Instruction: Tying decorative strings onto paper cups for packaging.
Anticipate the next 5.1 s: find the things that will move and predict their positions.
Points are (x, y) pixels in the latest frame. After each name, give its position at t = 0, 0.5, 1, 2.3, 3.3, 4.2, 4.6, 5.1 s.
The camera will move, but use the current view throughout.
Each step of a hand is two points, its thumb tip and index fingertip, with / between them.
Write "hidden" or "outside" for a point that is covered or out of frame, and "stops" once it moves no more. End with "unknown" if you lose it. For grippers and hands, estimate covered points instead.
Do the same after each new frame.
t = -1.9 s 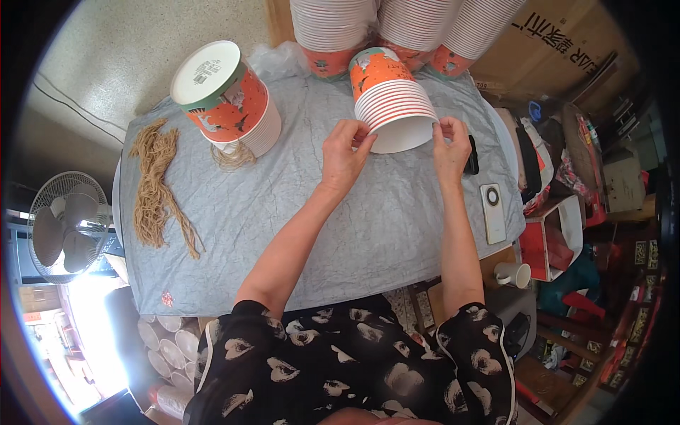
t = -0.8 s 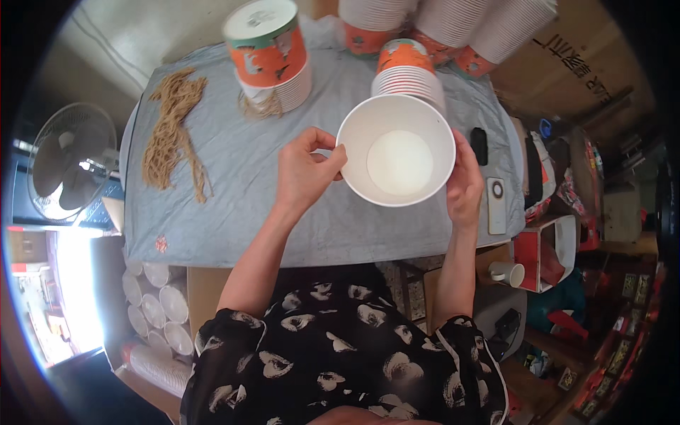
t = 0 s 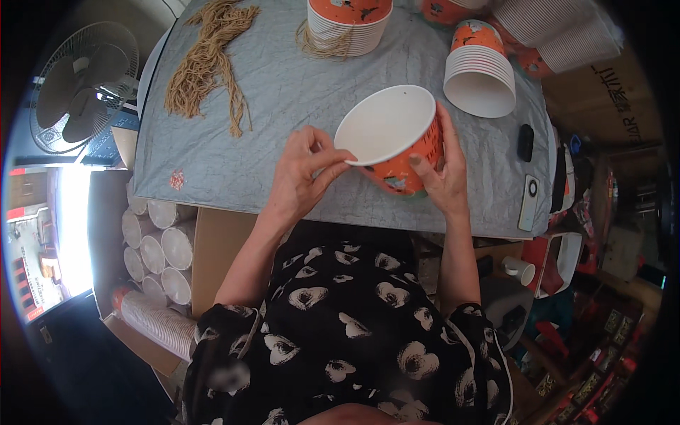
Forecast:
orange printed paper cup: (391, 140) (376, 129) (372, 128) (405, 135) (433, 126) (378, 97) (359, 86) (359, 86)
left hand: (341, 166)/(349, 153) (348, 137)/(353, 126) (346, 137)/(349, 128) (370, 133)/(373, 116) (185, 172)/(192, 172) (220, 139)/(216, 140) (253, 117)/(248, 119) (248, 128)/(246, 130)
right hand: (401, 164)/(438, 105) (372, 147)/(409, 88) (367, 147)/(401, 89) (408, 137)/(427, 108) (467, 153)/(486, 149) (400, 144)/(420, 131) (407, 135)/(410, 114) (387, 161)/(385, 155)

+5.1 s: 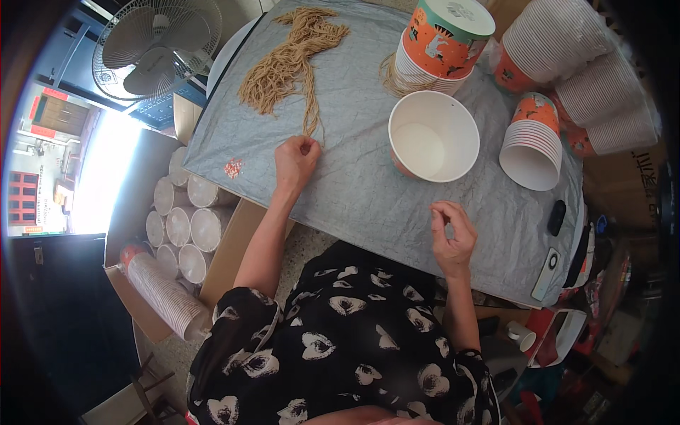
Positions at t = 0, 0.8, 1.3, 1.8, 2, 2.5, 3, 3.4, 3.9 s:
piece of jute string: (321, 130) (320, 151) (326, 173) (336, 169) (346, 172) (408, 199) (473, 230) (446, 226) (437, 228)
left hand: (316, 143)/(313, 143) (320, 160)/(320, 164) (321, 171)/(324, 169) (311, 178)/(312, 170) (308, 155)/(307, 133) (328, 129)/(325, 107) (387, 196)/(392, 182) (441, 236)/(442, 222) (428, 227)/(428, 225)
right hand: (438, 211)/(438, 205) (406, 226)/(408, 220) (361, 199)/(361, 194) (342, 168)/(342, 174) (348, 172)/(348, 178) (450, 232)/(450, 234) (485, 234)/(480, 224) (458, 228)/(451, 219) (447, 227)/(440, 214)

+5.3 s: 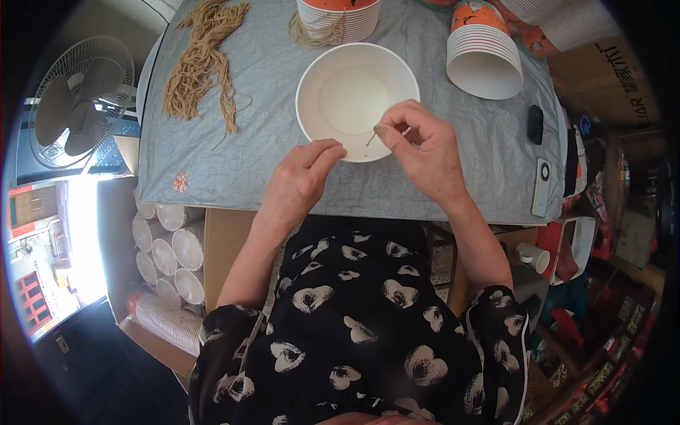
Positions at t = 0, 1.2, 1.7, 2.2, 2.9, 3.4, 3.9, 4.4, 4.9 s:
orange printed paper cup: (357, 102) (373, 122) (363, 93) (347, 86) (346, 83) (339, 86) stops
piece of jute string: (374, 137) (375, 169) (374, 140) (375, 137) (384, 136) (398, 142) (376, 160) (384, 155) (390, 145)
left hand: (327, 163)/(340, 150) (343, 179)/(347, 172) (337, 151)/(365, 139) (335, 144)/(361, 130) (344, 134)/(368, 114) (390, 136)/(389, 154) (370, 134)/(376, 151) (383, 127)/(386, 150) (372, 148)/(378, 149)
right hand: (382, 129)/(385, 132) (382, 160)/(390, 165) (381, 138)/(379, 139) (365, 149)/(369, 143) (397, 152)/(397, 150) (411, 146)/(412, 144) (393, 172)/(394, 167) (401, 173)/(402, 166) (399, 148)/(400, 148)

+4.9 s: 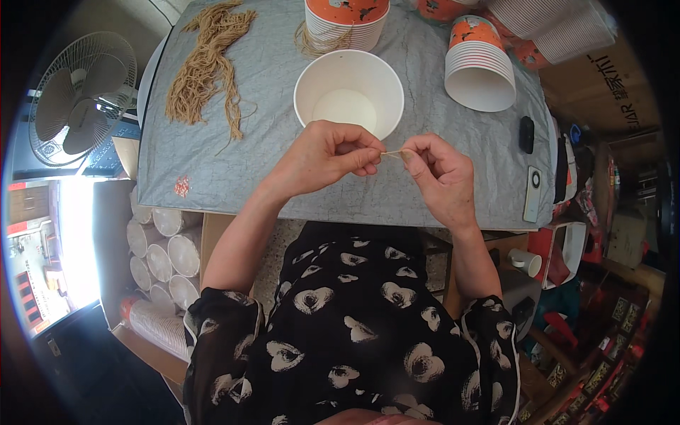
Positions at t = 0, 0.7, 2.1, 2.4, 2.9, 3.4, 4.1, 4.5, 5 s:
piece of jute string: (394, 153) (381, 159) (377, 154) (376, 155) (374, 162) (371, 166) (371, 160) (375, 159) (380, 153)
left hand: (378, 156)/(383, 157) (370, 161)/(372, 152) (370, 156)/(371, 151) (368, 159)/(370, 154) (367, 161)/(368, 155) (364, 168)/(360, 163) (365, 162)/(363, 160) (365, 161)/(363, 159) (367, 161)/(369, 148)
right hand: (403, 157)/(403, 156) (387, 149)/(383, 154) (385, 154)/(379, 153) (386, 151)/(379, 154) (380, 157)/(372, 154) (375, 163)/(373, 161) (382, 157)/(372, 151) (383, 156)/(377, 154) (393, 147)/(388, 147)

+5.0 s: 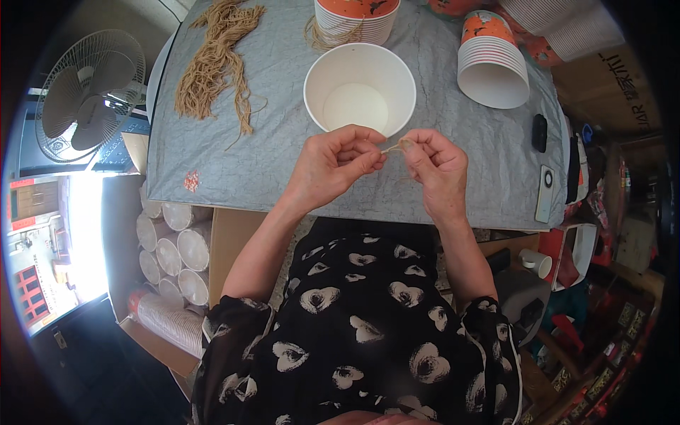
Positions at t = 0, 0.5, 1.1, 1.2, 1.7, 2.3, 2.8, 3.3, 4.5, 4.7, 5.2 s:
orange printed paper cup: (359, 91) (359, 91) (359, 91) (359, 91) (359, 91) (359, 91) (359, 91) (359, 91) (359, 91) (349, 86) (352, 122)
piece of jute string: (393, 149) (395, 150) (400, 150) (401, 150) (411, 154) (435, 118) (447, 148) (429, 153) (428, 106) (431, 72) (345, 107)
left hand: (379, 156)/(382, 143) (381, 152)/(386, 140) (383, 153)/(391, 144) (383, 153)/(392, 143) (368, 145)/(375, 132) (404, 164)/(403, 136) (373, 171)/(373, 168) (347, 161)/(347, 158) (314, 140)/(314, 125) (329, 144)/(328, 130) (308, 167)/(312, 151)
right hand: (406, 142)/(401, 142) (408, 158)/(404, 160) (412, 155)/(407, 159) (414, 154)/(409, 159) (454, 165)/(443, 172) (461, 140)/(449, 137) (477, 131)/(468, 130) (466, 130)/(459, 128) (435, 121)/(430, 122) (450, 46)/(445, 46) (344, 138)/(349, 143)

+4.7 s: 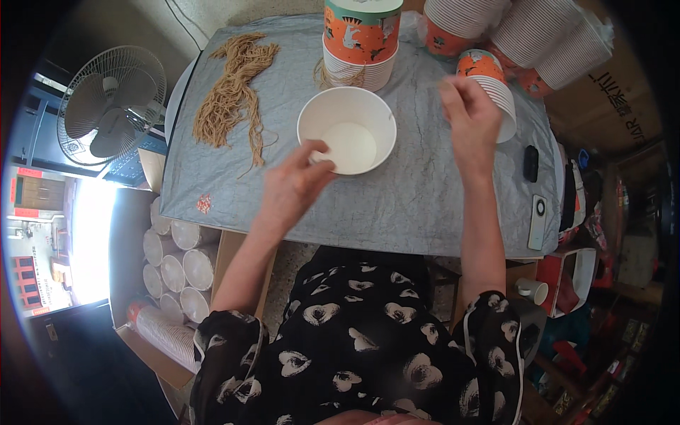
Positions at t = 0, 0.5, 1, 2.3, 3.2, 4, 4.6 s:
orange printed paper cup: (346, 131) (353, 159) (349, 175) (360, 141) (366, 145) (366, 162) (366, 162)
piece of jute string: (421, 115) (346, 146) (331, 164) (345, 139) (343, 146) (356, 169) (349, 164)
left hand: (331, 178)/(330, 166) (312, 198)/(316, 185) (309, 216)/(316, 207) (334, 189)/(346, 183) (354, 191)/(358, 182) (354, 180)/(358, 176) (344, 190)/(361, 174)
right hand: (438, 90)/(434, 90) (345, 174)/(349, 179) (344, 203)/(348, 202) (366, 192)/(348, 165) (377, 197)/(372, 193) (380, 215)/(380, 211) (376, 200)/(375, 197)

